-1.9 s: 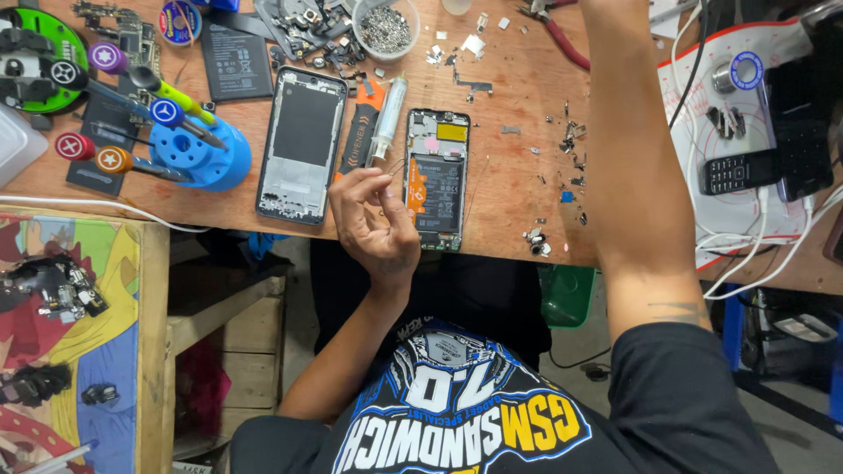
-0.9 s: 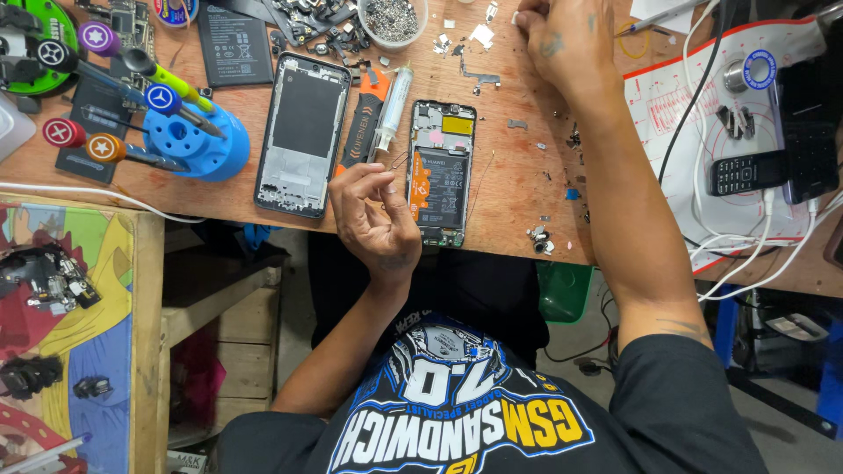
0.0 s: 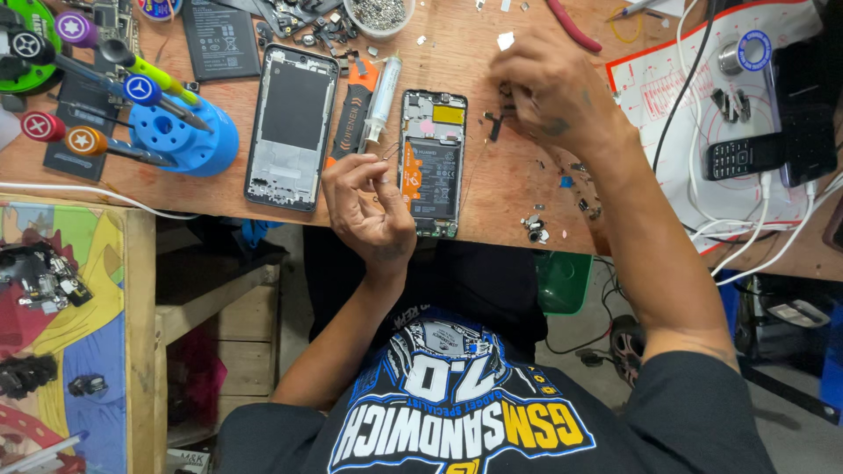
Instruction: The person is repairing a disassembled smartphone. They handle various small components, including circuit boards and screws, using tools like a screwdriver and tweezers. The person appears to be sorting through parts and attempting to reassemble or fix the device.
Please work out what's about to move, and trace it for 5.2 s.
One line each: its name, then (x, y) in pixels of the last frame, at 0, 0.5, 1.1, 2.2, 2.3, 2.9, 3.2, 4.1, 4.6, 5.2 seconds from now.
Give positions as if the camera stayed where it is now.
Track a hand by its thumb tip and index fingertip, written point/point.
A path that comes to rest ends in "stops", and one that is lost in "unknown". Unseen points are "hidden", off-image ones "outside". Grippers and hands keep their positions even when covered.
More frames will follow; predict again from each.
pile of small metal scraps: (569, 178) (576, 180) (612, 132) (586, 160) (583, 159) (581, 172) (591, 179) (600, 194) (591, 179) (590, 180)
opened smartphone with exposed battery: (431, 163) (433, 156) (418, 141) (435, 152) stops
left hand: (381, 176)/(382, 165) (467, 220)/(459, 172) (461, 177)/(455, 144) (522, 76)/(520, 39) (524, 70)/(520, 43) (544, 157)/(572, 103) (527, 150)/(571, 99) (552, 252)/(566, 180) (554, 202)/(556, 143) (556, 256)/(543, 174)
right hand: (513, 77)/(494, 74) (470, 80)/(446, 67) (494, 131)/(484, 113) (630, 145)/(601, 120) (645, 137)/(615, 110) (593, 170)/(582, 148) (666, 189)/(644, 159) (626, 257)/(639, 236) (634, 224)/(650, 204) (589, 253)/(621, 223)

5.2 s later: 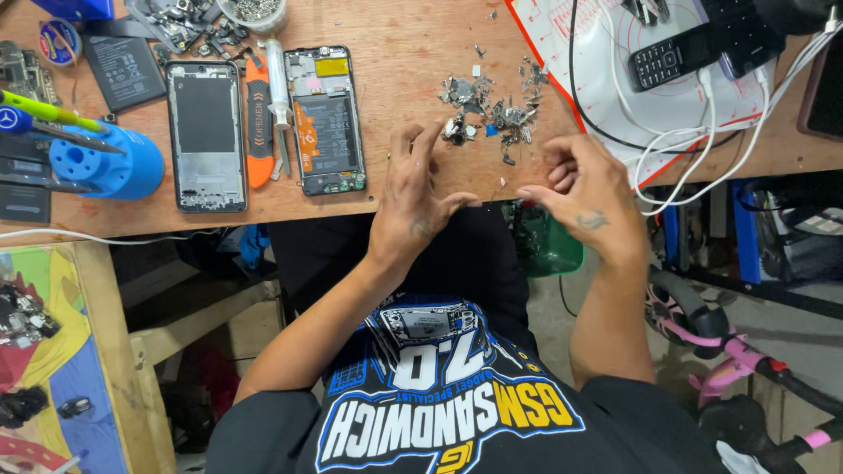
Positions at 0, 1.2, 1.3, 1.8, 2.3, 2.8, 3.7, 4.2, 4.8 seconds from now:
pile of small metal scraps: (487, 111) (486, 104) (487, 102) (486, 102) (473, 106) (476, 115) (474, 108) (476, 107) (596, 161)
left hand: (478, 197)/(438, 115) (456, 121)/(441, 74) (462, 109)/(449, 69) (491, 142)/(463, 60) (449, 134)/(443, 75) (447, 131)/(451, 74) (464, 120)/(465, 102) (462, 116)/(465, 102) (566, 171)/(582, 155)
right hand: (519, 190)/(545, 152) (537, 130)/(551, 101) (525, 118)/(530, 88) (542, 95)/(537, 56) (521, 66)/(499, 31) (513, 154)/(515, 93) (484, 123)/(470, 96) (485, 107)/(477, 90) (597, 168)/(599, 149)

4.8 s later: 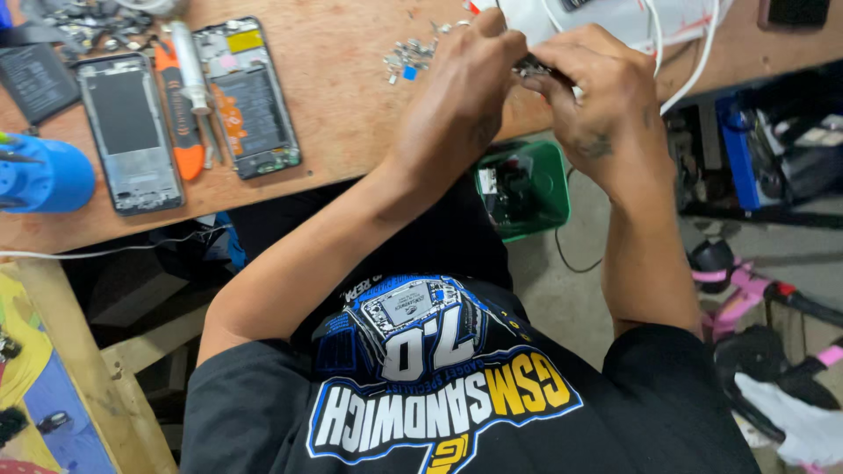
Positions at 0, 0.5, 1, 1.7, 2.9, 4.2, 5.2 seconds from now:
pile of small metal scraps: (533, 68) (626, 172) (410, 42) (410, 42) (410, 42) (397, 54) (386, 56)
left hand: (505, 88)/(515, 64) (602, 184)/(592, 170) (558, 150)/(561, 146) (576, 175)/(590, 160) (355, 20)/outside (350, 55)/(354, 13) (375, 60)/(376, 35)
right hand: (538, 77)/(534, 53) (611, 176)/(610, 161) (597, 176)/(590, 168) (607, 171)/(607, 162) outside (418, 14)/outside (413, 88)/(389, 36)

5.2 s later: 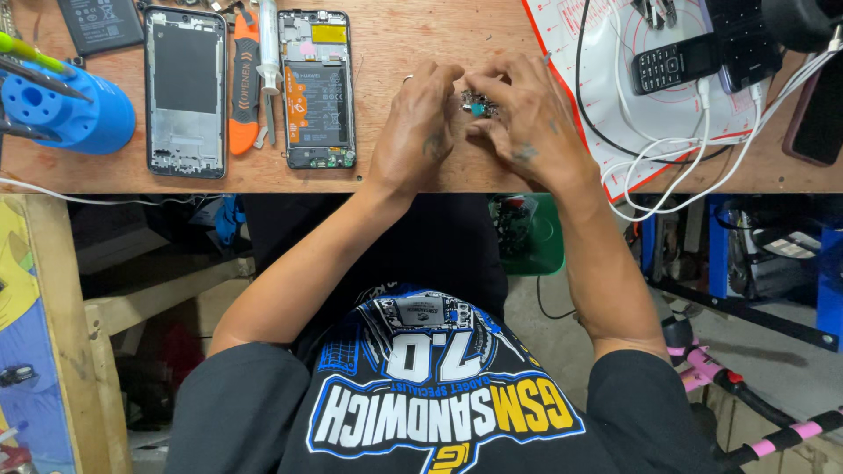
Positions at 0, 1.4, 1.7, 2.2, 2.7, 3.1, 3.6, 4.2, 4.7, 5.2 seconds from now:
pile of small metal scraps: (477, 104) (493, 122) (600, 158) (636, 232) (496, 106) (496, 106) (496, 106) (470, 113) (457, 124) (462, 124)
left hand: (449, 97)/(458, 75) (485, 97)/(474, 97) (562, 146)/(563, 145) (577, 219)/(584, 216) (560, 212)/(571, 209) (593, 232)/(609, 224) (454, 129)/(449, 100) (444, 129)/(443, 109) (458, 125)/(454, 120) (452, 124)/(457, 120)
right hand: (476, 131)/(470, 80) (501, 98)/(499, 92) (579, 145)/(579, 141) (600, 228)/(599, 218) (608, 230)/(600, 216) (626, 226)/(634, 213) (491, 133)/(488, 98) (477, 129)/(477, 100) (472, 123)/(468, 116) (491, 131)/(470, 117)

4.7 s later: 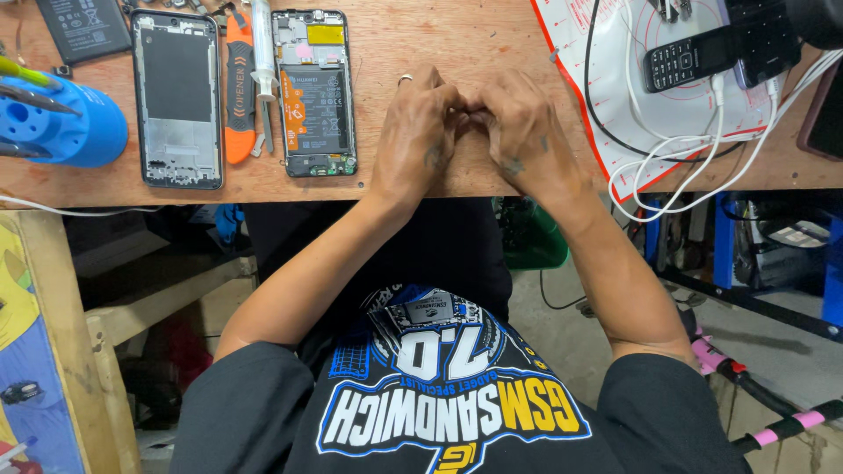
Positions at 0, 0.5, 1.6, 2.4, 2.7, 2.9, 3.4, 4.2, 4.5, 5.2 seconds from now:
pile of small metal scraps: (466, 113) (471, 114) (502, 138) (573, 166) (613, 230) (610, 233) (604, 229) (592, 219) (603, 235) hidden
left hand: (466, 115)/(462, 110) (460, 114)/(465, 110) (485, 138)/(483, 128) (551, 164)/(560, 149) (588, 231)/(606, 223) (587, 232)/(599, 223) (518, 177)/(529, 168) (560, 231)/(585, 215) (581, 227)/(581, 219) (465, 86)/(436, 32)
right hand: (481, 112)/(476, 106) (500, 120)/(479, 106) (507, 134)/(498, 119) (572, 162)/(580, 158) (608, 230)/(613, 225) (617, 231)/(614, 225) (568, 185)/(575, 169) (600, 237)/(583, 217) (603, 234)/(607, 224) (478, 86)/(508, 37)

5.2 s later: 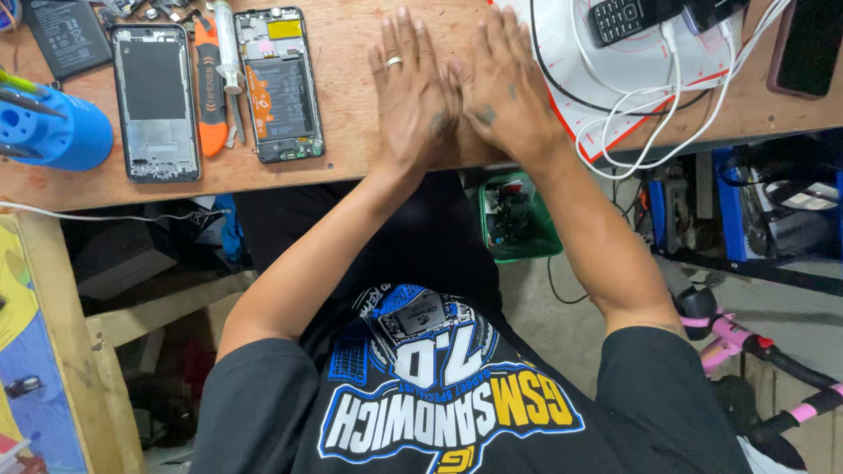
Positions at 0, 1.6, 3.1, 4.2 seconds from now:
left hand: (447, 71)/(415, 23) (484, 4)/(488, 1) (603, 224)/(616, 194) (474, 88)/(427, 38)
right hand: (457, 67)/(482, 18) (588, 206)/(593, 187) (637, 186)/(647, 168) (627, 181)/(632, 164)

